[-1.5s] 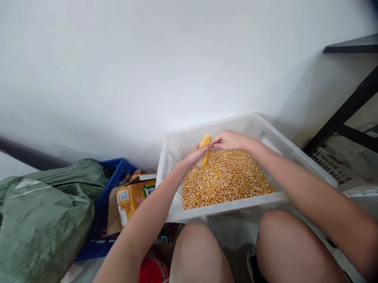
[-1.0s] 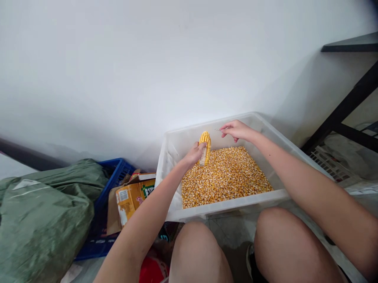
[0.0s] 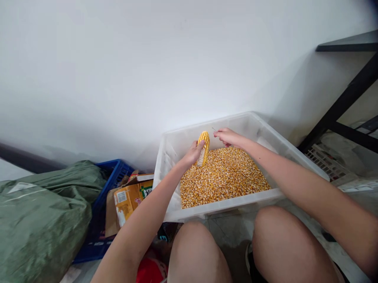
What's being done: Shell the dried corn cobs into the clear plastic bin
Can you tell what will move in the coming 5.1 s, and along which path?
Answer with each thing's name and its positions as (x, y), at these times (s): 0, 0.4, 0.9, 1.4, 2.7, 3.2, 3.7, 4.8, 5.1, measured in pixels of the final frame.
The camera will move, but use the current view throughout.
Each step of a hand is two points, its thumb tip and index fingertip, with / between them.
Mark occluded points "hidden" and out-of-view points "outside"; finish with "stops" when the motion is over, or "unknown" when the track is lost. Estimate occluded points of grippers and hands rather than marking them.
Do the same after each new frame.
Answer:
small metal tool with purple handle: (217, 132) (212, 138) (217, 132) (210, 138) (207, 140) (211, 139) (210, 143) stops
left hand: (204, 140)/(205, 143) (204, 139)/(205, 142) (201, 138)/(202, 142) (208, 145)/(199, 140) (204, 149)/(199, 142) (208, 153)/(199, 143) stops
right hand: (211, 134)/(214, 137) (203, 139)/(209, 138) (211, 134)/(210, 139) (212, 143)/(210, 145) (210, 143)/(210, 147) (214, 143)/(213, 146) (216, 148)/(217, 151) (212, 146)/(209, 148) (211, 148)/(210, 151)

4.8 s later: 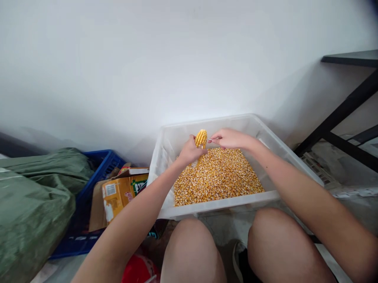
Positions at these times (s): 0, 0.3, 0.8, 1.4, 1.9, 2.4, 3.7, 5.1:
dried yellow corn cob: (200, 145) (199, 144) (202, 142) (201, 142) (199, 145) (199, 149) (204, 148) (208, 145)
small metal tool with purple handle: (213, 139) (212, 142) (210, 143) (210, 144) (209, 140) (213, 139) (217, 145) (219, 131)
left hand: (207, 152)/(199, 141) (206, 151)/(198, 140) (207, 152)/(199, 141) (206, 152)/(198, 138) (206, 152)/(201, 142) (206, 139)/(200, 144) (210, 148)/(210, 138) (213, 145)/(210, 130)
right hand: (213, 144)/(210, 146) (212, 146)/(210, 149) (216, 149)/(216, 152) (211, 146)/(213, 150) (208, 144)/(211, 149) (213, 142)/(214, 146) (208, 133)/(208, 138) (212, 129)/(214, 135)

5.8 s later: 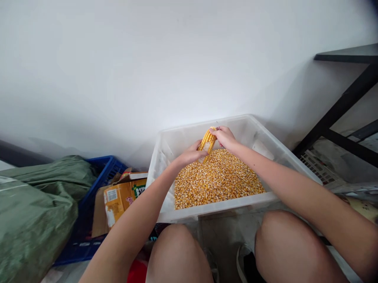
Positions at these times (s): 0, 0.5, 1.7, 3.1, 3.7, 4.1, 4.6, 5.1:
small metal tool with purple handle: (218, 130) (215, 132) (216, 142) (222, 145) (216, 147) (216, 147) (216, 143) (212, 135)
left hand: (209, 153)/(209, 141) (208, 141)/(206, 147) (206, 142)/(205, 148) (205, 141)/(206, 146) (203, 139)/(205, 146) (205, 142)/(205, 148) (205, 143)/(207, 142) (204, 148)/(202, 150)
right hand: (210, 130)/(213, 133) (207, 132)/(210, 137) (204, 133)/(210, 138) (208, 131)/(207, 138) (203, 135)/(206, 139) (206, 134)/(207, 139) (206, 133)/(208, 136) (202, 137)/(206, 138)

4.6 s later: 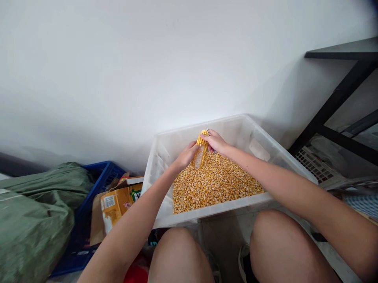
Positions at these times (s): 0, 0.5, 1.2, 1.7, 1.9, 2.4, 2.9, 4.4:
small metal tool with purple handle: (211, 145) (207, 137) (211, 143) (211, 146) (212, 147) (224, 151) (221, 146) (214, 148)
left hand: (200, 146)/(203, 144) (200, 150)/(198, 152) (198, 141)/(200, 143) (200, 141)/(203, 142) (198, 142)/(202, 143) (194, 144)/(198, 147) (194, 142)/(198, 144) (199, 141)/(202, 142)
right hand: (201, 135)/(203, 138) (197, 140)/(202, 140) (197, 136)/(202, 138) (197, 136)/(202, 140) (196, 137)/(202, 141) (215, 147)/(213, 148) (208, 132)/(207, 138) (199, 137)/(202, 142)

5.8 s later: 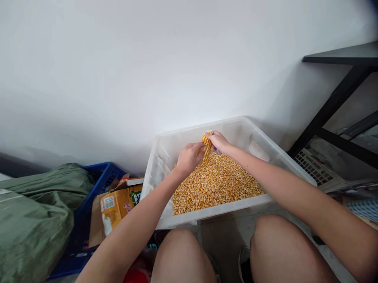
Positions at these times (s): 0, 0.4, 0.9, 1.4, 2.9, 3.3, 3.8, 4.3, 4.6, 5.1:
dried yellow corn cob: (206, 149) (204, 153) (203, 154) (201, 153) (202, 153) (204, 151) (201, 153) stops
small metal tool with purple handle: (216, 147) (213, 144) (213, 144) (212, 148) (211, 140) (213, 140) (210, 145) (211, 145) (209, 144) (211, 147)
left hand: (203, 152)/(206, 146) (203, 152)/(206, 149) (192, 149)/(194, 147) (202, 144)/(203, 146) (201, 148)/(200, 150) (195, 149)/(194, 156) (202, 145)/(202, 149) (198, 146)/(204, 144) (201, 143)/(203, 147) (202, 145)/(204, 145)

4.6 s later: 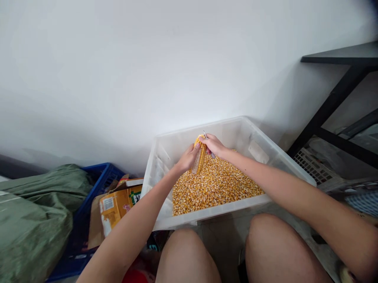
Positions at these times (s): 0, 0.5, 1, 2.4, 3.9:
left hand: (200, 143)/(202, 148) (201, 146)/(203, 146) (202, 146)/(203, 147) (203, 151)/(205, 150) (199, 153)/(203, 150)

